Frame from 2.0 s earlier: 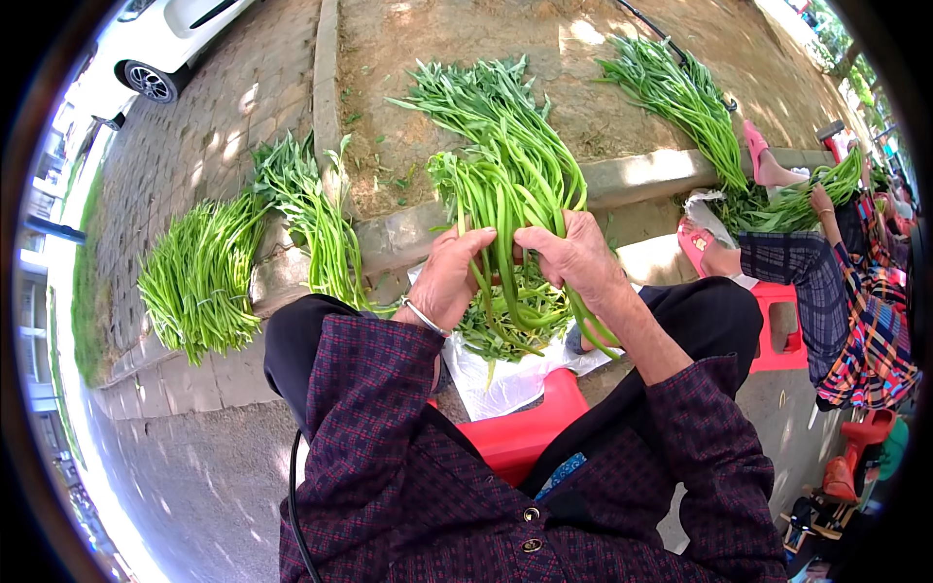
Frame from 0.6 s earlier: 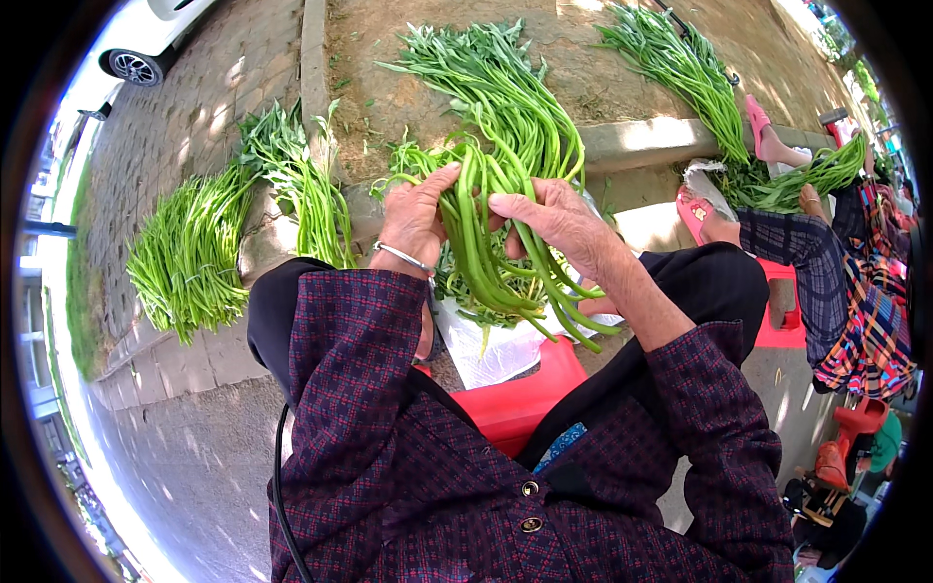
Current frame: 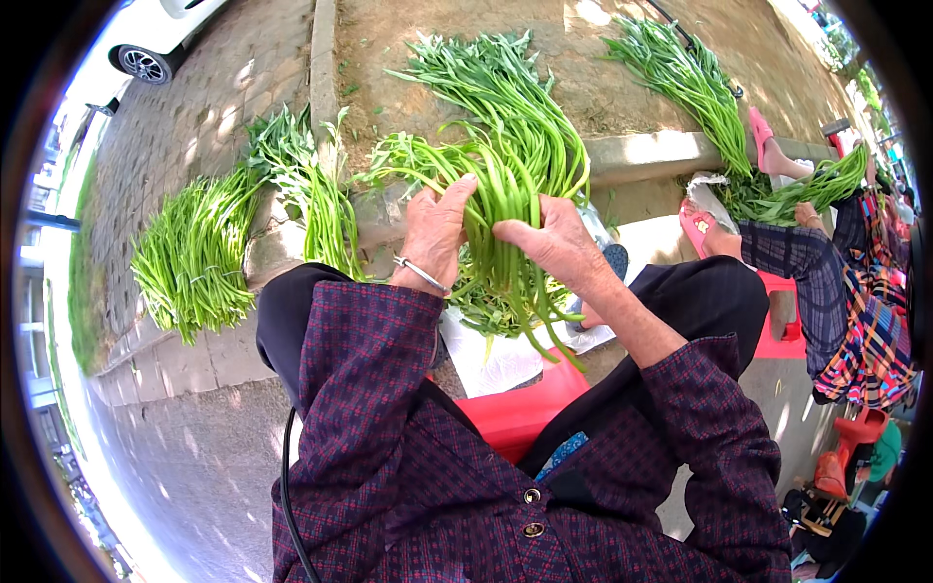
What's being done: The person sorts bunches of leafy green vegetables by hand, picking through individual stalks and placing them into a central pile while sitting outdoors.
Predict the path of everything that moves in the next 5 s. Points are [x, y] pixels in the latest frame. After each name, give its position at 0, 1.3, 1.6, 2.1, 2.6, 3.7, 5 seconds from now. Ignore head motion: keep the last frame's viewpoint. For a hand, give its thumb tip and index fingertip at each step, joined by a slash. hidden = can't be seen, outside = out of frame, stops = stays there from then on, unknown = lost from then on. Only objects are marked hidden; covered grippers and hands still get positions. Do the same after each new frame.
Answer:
bunch of green leafy stalks: [455, 182] [445, 199] [443, 204] [462, 194] [462, 193] [439, 204] [458, 193]
bunch of long green leafy stalks: [516, 201] [548, 183] [549, 181] [528, 184] [533, 184] [619, 134] [548, 178]
left hand: [471, 177]/[476, 175] [455, 180]/[467, 185] [466, 188]/[466, 194] [491, 200]/[497, 195] [485, 191]/[492, 183] [435, 179]/[445, 179] [487, 197]/[485, 188]
right hand: [501, 226]/[501, 224] [541, 189]/[530, 193] [543, 184]/[533, 189] [514, 209]/[507, 198] [523, 200]/[511, 199] [632, 134]/[611, 132] [531, 194]/[527, 197]

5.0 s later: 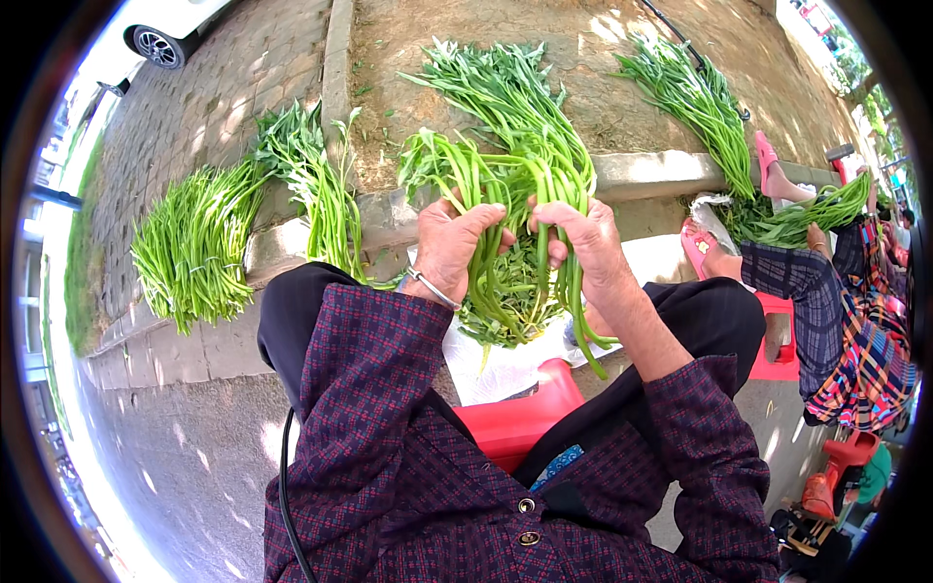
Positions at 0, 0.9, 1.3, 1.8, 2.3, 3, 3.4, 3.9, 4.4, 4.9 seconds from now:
bunch of green leafy stalks: [469, 201] [502, 193] [470, 215] [513, 196] [479, 205] [366, 198] [360, 201] [360, 200] [382, 181] [403, 174]
bunch of long green leafy stalks: [560, 192] [559, 188] [581, 197] [570, 195] [569, 188] [631, 146] [665, 134] [674, 132] [639, 155] [602, 197]
left hand: [498, 207]/[496, 198] [527, 233]/[531, 219] [482, 197]/[490, 190] [536, 228]/[532, 211] [505, 219]/[506, 214] [378, 169]/[379, 172] [365, 169]/[360, 169] [375, 169]/[363, 173] [410, 165]/[408, 164] [439, 173]/[440, 170]
right hand: [542, 207]/[538, 210] [536, 212]/[534, 203] [556, 202]/[556, 206] [550, 209]/[547, 215] [547, 199]/[538, 200] [653, 163]/[620, 170] [695, 158]/[666, 155] [706, 159]/[680, 156] [671, 179]/[643, 205] [608, 231]/[605, 247]

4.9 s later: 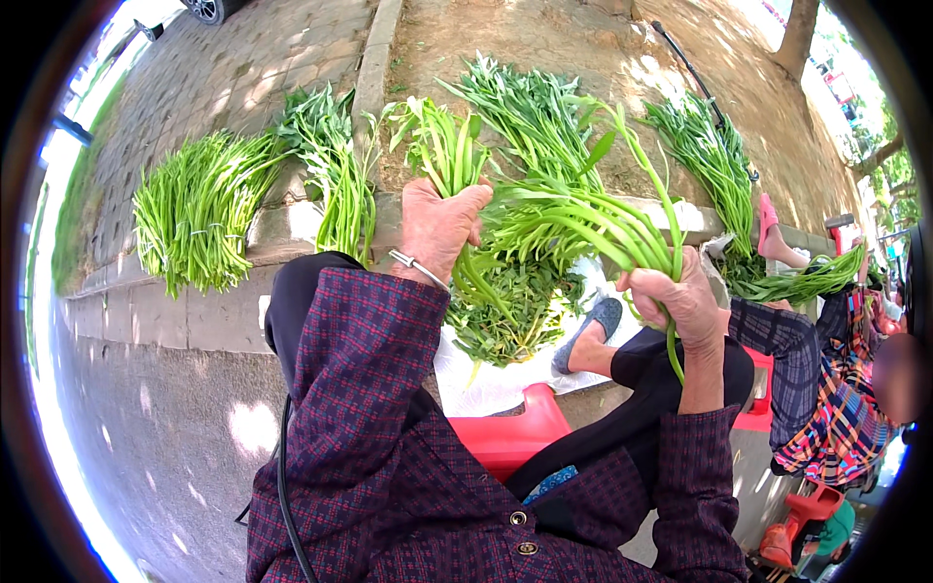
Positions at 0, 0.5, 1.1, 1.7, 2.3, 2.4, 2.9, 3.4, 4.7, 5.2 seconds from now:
bunch of green leafy stalks: [452, 182] [461, 188] [509, 200] [500, 217] [481, 213] [474, 208] [496, 201] [438, 202] [491, 225] [485, 215]
bunch of long green leafy stalks: [634, 240] [590, 256] [553, 271] [554, 282] [559, 276] [566, 272] [594, 248] [588, 241] [571, 256] [574, 252]
left hand: [488, 189]/[489, 186] [495, 194]/[495, 190] [538, 231]/[542, 221] [532, 235]/[527, 241] [516, 214]/[512, 213] [509, 209]/[507, 207] [505, 231]/[496, 237] [466, 198]/[462, 212] [516, 254]/[510, 254] [494, 239]/[491, 242]
right hand: [636, 272]/[628, 286] [578, 293]/[582, 285] [550, 297]/[573, 296] [549, 301]/[571, 300] [556, 295]/[575, 293] [562, 289]/[581, 289] [589, 259]/[608, 268] [584, 258]/[605, 265] [569, 270]/[590, 276] [570, 265]/[594, 272]

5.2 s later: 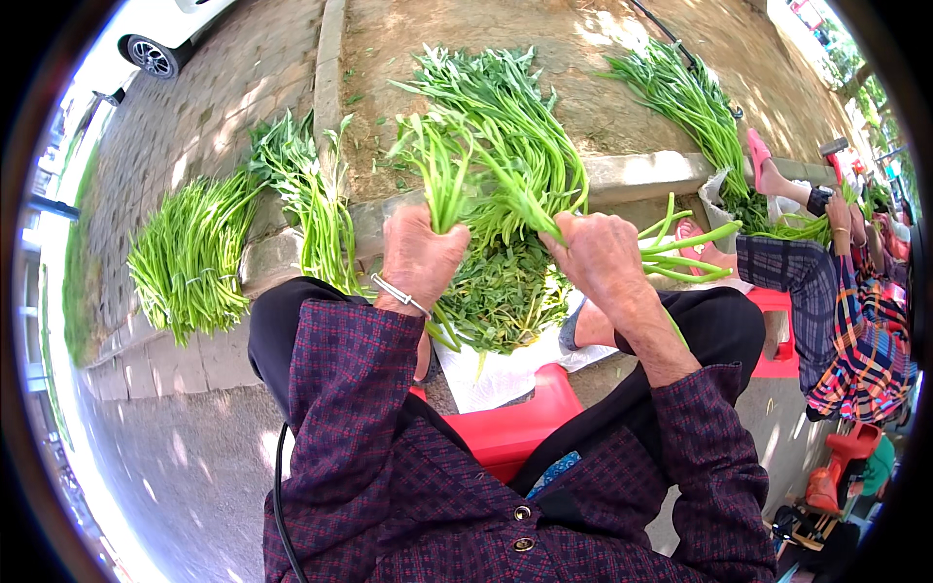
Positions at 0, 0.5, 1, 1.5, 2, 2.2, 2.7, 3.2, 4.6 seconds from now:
bunch of green leafy stalks: [443, 204] [416, 230] [458, 228] [456, 211] [454, 210] [437, 222] [430, 213] [454, 213] [436, 214]
bunch of long green leafy stalks: [545, 222] [596, 183] [600, 188] [537, 220] [554, 205] [585, 184] [607, 174] [590, 183] [589, 187]
left hand: [458, 226]/[457, 230] [422, 191]/[436, 191] [467, 215]/[489, 205] [485, 214]/[488, 203] [480, 210]/[487, 208] [453, 202]/[457, 204] [454, 196]/[454, 207] [477, 208]/[485, 198] [439, 178]/[462, 192]
right hand: [543, 237]/[572, 239] [592, 175]/[580, 199] [583, 185]/[583, 193] [499, 249]/[488, 227] [531, 222]/[525, 220] [572, 184]/[562, 194] [607, 167]/[589, 178] [581, 176]/[570, 187] [584, 190]/[571, 193]

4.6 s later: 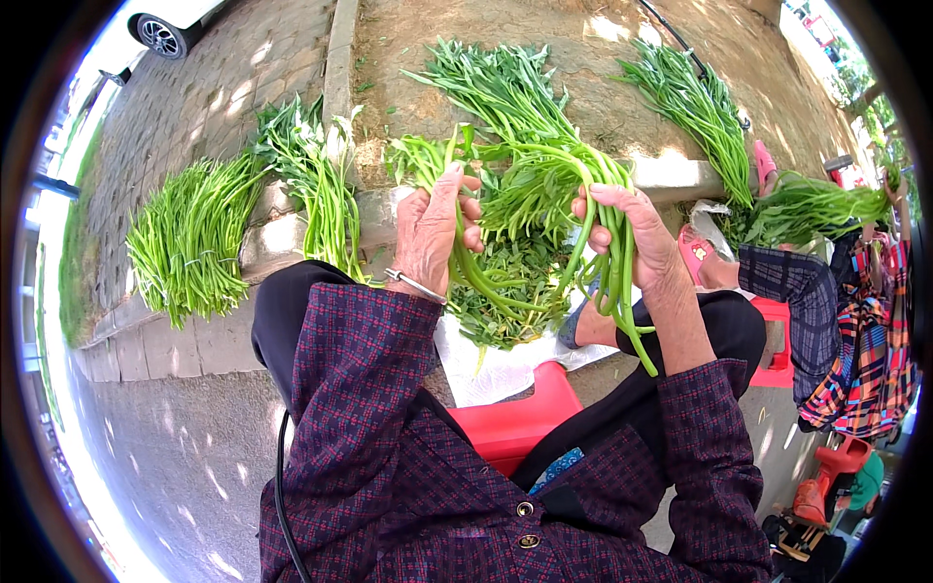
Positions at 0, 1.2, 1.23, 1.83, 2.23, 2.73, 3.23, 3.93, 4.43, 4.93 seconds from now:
bunch of green leafy stalks: [449, 204] [502, 205] [502, 205] [476, 208] [460, 216] [490, 197] [483, 201] [482, 203] [499, 200] [516, 212]
bunch of long green leafy stalks: [604, 187] [583, 214] [584, 214] [583, 214] [619, 205] [566, 204] [582, 190] [606, 179] [580, 197] [588, 200]
left hand: [455, 168]/[476, 184] [519, 227]/[541, 209] [521, 229]/[542, 210] [490, 209]/[506, 216] [453, 188]/[484, 189] [514, 216]/[521, 196] [501, 201]/[512, 193] [516, 205]/[521, 196] [536, 211]/[538, 208] [564, 238]/[560, 238]
right hand: [599, 189]/[585, 191] [554, 226]/[547, 215] [554, 226]/[548, 216] [559, 223]/[558, 225] [602, 190]/[600, 198] [537, 224]/[535, 222] [569, 209]/[560, 196] [625, 193]/[594, 182] [596, 215]/[564, 207] [601, 215]/[569, 208]

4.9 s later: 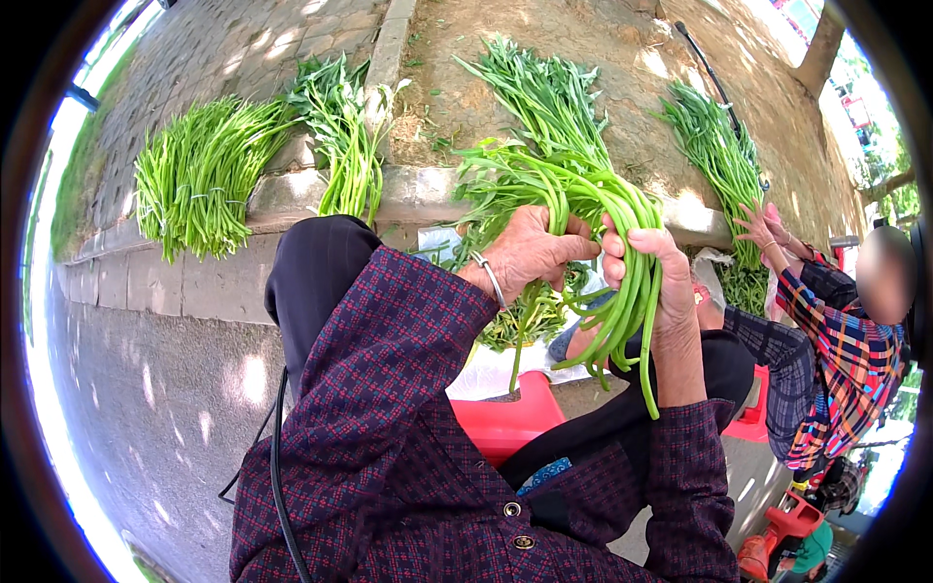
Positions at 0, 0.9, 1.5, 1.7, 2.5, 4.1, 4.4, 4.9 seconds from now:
bunch of green leafy stalks: [554, 211] [551, 220] [550, 220] [550, 222] [535, 214] [539, 216] [542, 218] [518, 206]
bunch of long green leafy stalks: [627, 216] [648, 214] [645, 212] [647, 214] [641, 216] [635, 223] [633, 225] [648, 221]
left hand: [595, 247]/[590, 245] [587, 254]/[581, 242] [588, 246]/[581, 240] [586, 245]/[583, 239] [568, 224]/[572, 221] [575, 232]/[582, 218] [579, 227]/[581, 221] [547, 213]/[549, 217]
right hand: [637, 232]/[606, 220] [652, 226]/[628, 210] [647, 228]/[623, 214] [648, 229]/[623, 215] [644, 237]/[617, 222] [638, 244]/[612, 229] [635, 247]/[609, 231] [652, 240]/[624, 225]

